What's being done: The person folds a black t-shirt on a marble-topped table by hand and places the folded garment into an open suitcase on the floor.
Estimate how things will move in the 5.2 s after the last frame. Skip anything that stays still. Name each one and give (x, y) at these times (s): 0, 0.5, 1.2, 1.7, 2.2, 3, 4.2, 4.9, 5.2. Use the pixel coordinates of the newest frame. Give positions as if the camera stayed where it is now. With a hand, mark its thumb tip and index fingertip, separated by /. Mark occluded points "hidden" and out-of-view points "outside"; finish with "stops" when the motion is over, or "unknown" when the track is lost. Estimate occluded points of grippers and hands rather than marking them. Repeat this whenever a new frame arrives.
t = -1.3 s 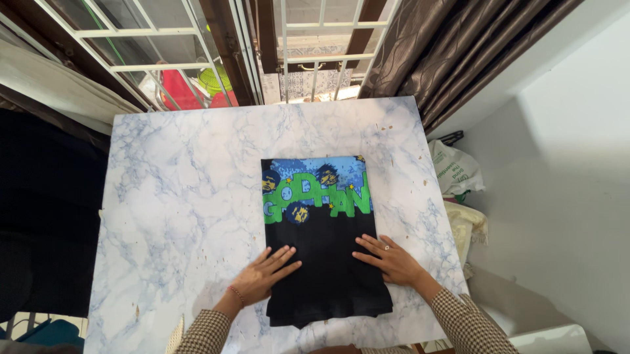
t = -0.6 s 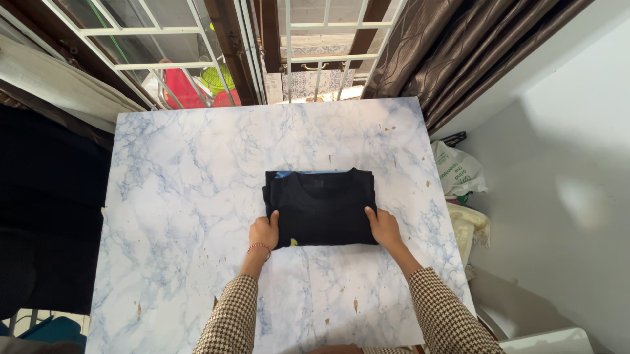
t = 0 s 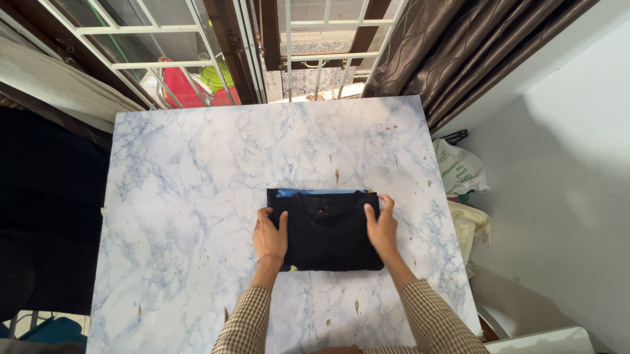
black t-shirt: (325, 231) (322, 217) (322, 212) (325, 215) stops
left hand: (283, 213)/(269, 211) (273, 189)/(268, 193) (271, 189)/(267, 190) (329, 213)/(316, 183) (331, 217)/(313, 188) (323, 216)/(315, 194) (318, 222)/(293, 190) (324, 238)/(283, 208) (311, 224)/(265, 212)
right hand: (366, 206)/(379, 198) (368, 184)/(377, 178) (369, 180)/(377, 175) (332, 204)/(339, 179) (331, 208)/(340, 184) (335, 212)/(331, 194) (344, 212)/(369, 182) (339, 226)/(365, 196) (349, 219)/(374, 195)

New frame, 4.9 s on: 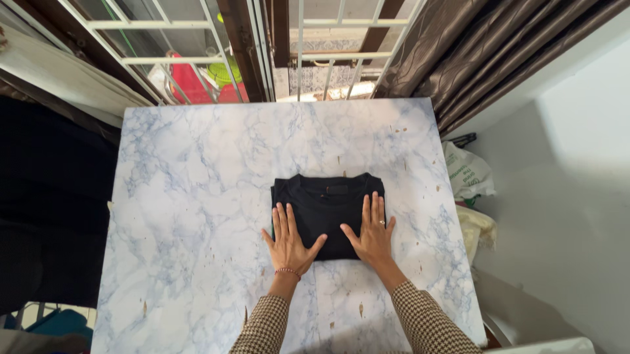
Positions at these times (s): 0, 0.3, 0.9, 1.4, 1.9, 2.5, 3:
black t-shirt: (329, 218) (329, 218) (323, 228) (330, 263) (401, 319) outside outside
left hand: (327, 236)/(286, 204) (314, 222)/(269, 207) (295, 235)/(275, 234) (294, 249)/(282, 240) (365, 292)/(355, 279) outside outside
right hand: (342, 225)/(369, 195) (352, 218)/(379, 195) (357, 216)/(380, 214) (370, 260)/(390, 263) (452, 344)/(472, 353) outside outside

